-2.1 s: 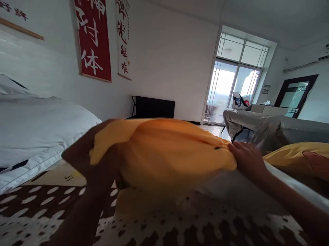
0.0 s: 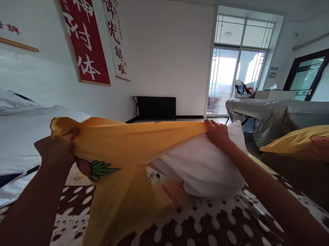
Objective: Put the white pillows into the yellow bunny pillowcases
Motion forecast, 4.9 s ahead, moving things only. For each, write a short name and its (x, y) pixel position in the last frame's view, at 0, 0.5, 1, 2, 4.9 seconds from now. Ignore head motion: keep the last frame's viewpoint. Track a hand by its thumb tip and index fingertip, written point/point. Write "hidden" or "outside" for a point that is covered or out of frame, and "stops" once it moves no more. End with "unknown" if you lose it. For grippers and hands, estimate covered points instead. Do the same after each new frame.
yellow bunny pillowcase: (136, 157) (143, 150) (141, 150) (148, 132) hidden
white pillow insert: (203, 164) (202, 165) (211, 168) (202, 163) hidden
right hand: (210, 129)/(205, 124) (202, 133)/(198, 129) (194, 147)/(186, 143) (197, 135)/(194, 133) unknown

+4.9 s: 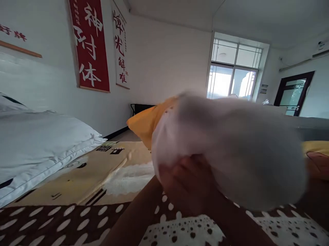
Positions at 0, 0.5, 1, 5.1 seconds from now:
yellow bunny pillowcase: hidden hidden (171, 153) (170, 183)
white pillow insert: hidden (189, 181) (185, 191) hidden

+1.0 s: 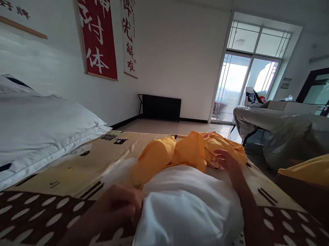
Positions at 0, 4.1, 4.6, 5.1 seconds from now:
yellow bunny pillowcase: (172, 154) (170, 189) (170, 185) (167, 176)
white pillow insert: (188, 205) hidden (170, 245) (170, 245)
right hand: (216, 158)/(215, 153) (191, 182)/(187, 167) (213, 177)/(209, 169) (204, 238)/(186, 229)

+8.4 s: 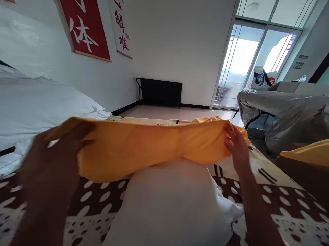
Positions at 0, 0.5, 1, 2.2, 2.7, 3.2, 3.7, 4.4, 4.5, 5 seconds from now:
yellow bunny pillowcase: (157, 145) (163, 140) stops
white pillow insert: (172, 205) (172, 205) (173, 193) (171, 167) (160, 165) (169, 183) (171, 187) (165, 179) (164, 177) (165, 182)
right hand: (223, 140)/(229, 125) (210, 146)/(211, 147) (201, 169)/(201, 172) (218, 145)/(216, 145) (226, 144)/(222, 143) (211, 155)/(209, 162) (186, 183)/(181, 189) (170, 194)/(167, 202) (173, 191)/(170, 194) (146, 233)/(148, 232)

